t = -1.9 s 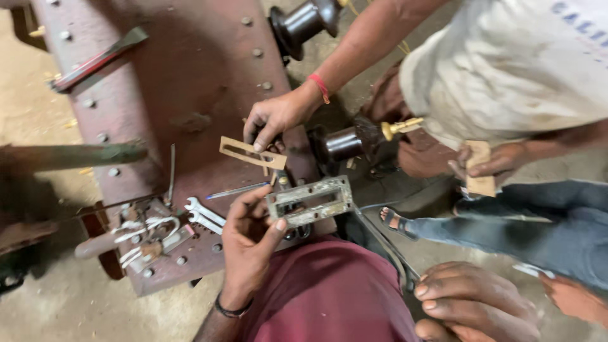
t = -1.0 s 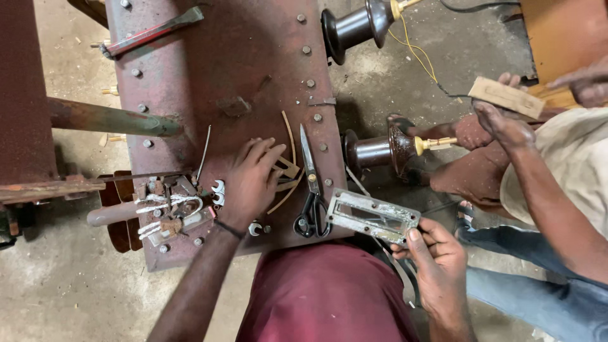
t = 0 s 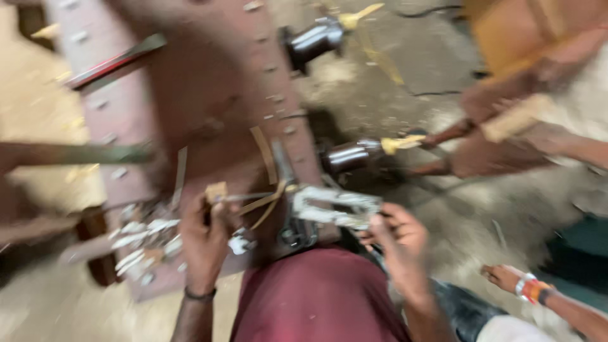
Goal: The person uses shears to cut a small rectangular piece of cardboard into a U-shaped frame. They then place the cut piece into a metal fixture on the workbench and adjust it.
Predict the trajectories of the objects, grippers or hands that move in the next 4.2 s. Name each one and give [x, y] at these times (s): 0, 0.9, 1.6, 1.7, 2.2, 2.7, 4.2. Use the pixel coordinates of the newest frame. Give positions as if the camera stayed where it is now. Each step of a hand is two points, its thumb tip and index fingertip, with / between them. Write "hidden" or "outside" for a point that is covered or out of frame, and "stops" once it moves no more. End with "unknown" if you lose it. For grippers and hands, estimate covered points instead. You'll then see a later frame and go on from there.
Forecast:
rectangular slotted metal frame: [336, 207] [263, 178] [239, 178] stops
slotted brown cardboard gasket: [218, 198] [227, 215] [252, 225] [257, 218] [253, 222] [259, 211] [320, 226]
left hand: [219, 209]/[224, 202] [221, 207]/[232, 198] [253, 231]/[254, 212] [245, 226]/[247, 208] [240, 212]/[236, 196] [221, 202]/[219, 189] [174, 285]/[121, 277]
right hand: [374, 219]/[371, 210] [289, 181]/[290, 175] [267, 222]/[268, 212] [283, 213]/[283, 210] [252, 265]/[258, 252] [290, 229]/[290, 220] [332, 232]/[334, 227]

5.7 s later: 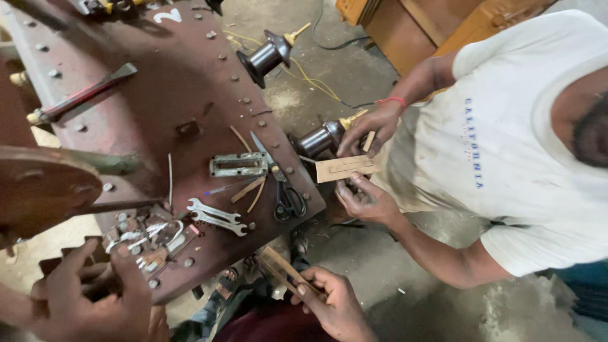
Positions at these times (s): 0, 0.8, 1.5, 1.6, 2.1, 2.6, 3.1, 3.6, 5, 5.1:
rectangular slotted metal frame: [238, 164] [238, 164] [238, 164] [238, 164] [238, 164] [238, 164] [260, 166] stops
slotted brown cardboard gasket: [287, 273] [286, 301] [302, 311] [301, 307] [307, 269] [318, 213] [326, 209] [322, 210] [304, 208] [300, 209]
left hand: [118, 259]/[90, 254] [101, 246]/[81, 243] [110, 243]/[92, 239] [113, 242]/[95, 240] [239, 260]/[230, 247] [265, 182]/[259, 175] [259, 179]/[257, 168] [284, 193]/[280, 184] [285, 218]/[276, 201] [281, 215]/[273, 199]
right hand: [301, 288]/[297, 289] [296, 300]/[301, 298] [314, 292]/[312, 305] [314, 291]/[311, 301] [342, 256]/[322, 267] [340, 222]/[333, 215] [346, 212]/[340, 205] [344, 208]/[336, 205] [328, 202]/[320, 201] [325, 205]/[319, 205]

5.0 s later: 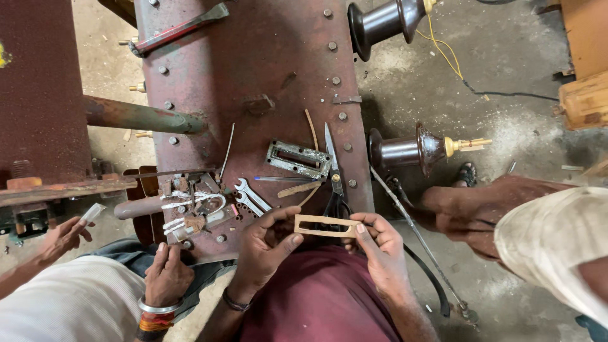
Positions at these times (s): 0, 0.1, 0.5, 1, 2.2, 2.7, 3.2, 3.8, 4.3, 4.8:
slotted brown cardboard gasket: [328, 226] [322, 226] [314, 224] [323, 229] [337, 207] [320, 204] [340, 206] [342, 207] [338, 206] [345, 210]
left hand: [299, 237]/[298, 210] [296, 232]/[296, 207] [288, 218]/[290, 196] [297, 218]/[303, 206] [274, 220]/[264, 220] [275, 217]/[266, 217] stops
right hand: [358, 226]/[352, 219] [354, 229]/[348, 223] [342, 233]/[335, 230] [329, 234]/[330, 225] [349, 148]/[315, 133] [307, 206]/[309, 193] [337, 211]/[346, 198] [339, 210]/[347, 199] stops

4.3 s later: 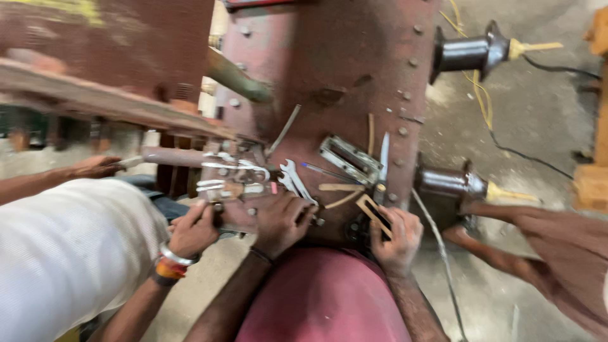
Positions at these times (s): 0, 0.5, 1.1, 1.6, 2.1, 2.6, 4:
left hand: [317, 208]/[309, 207] [320, 209]/[312, 208] [379, 222]/[393, 217] [361, 212]/[373, 204] [320, 203]/[316, 198] [356, 215]/[352, 205] [317, 215]/[306, 213]

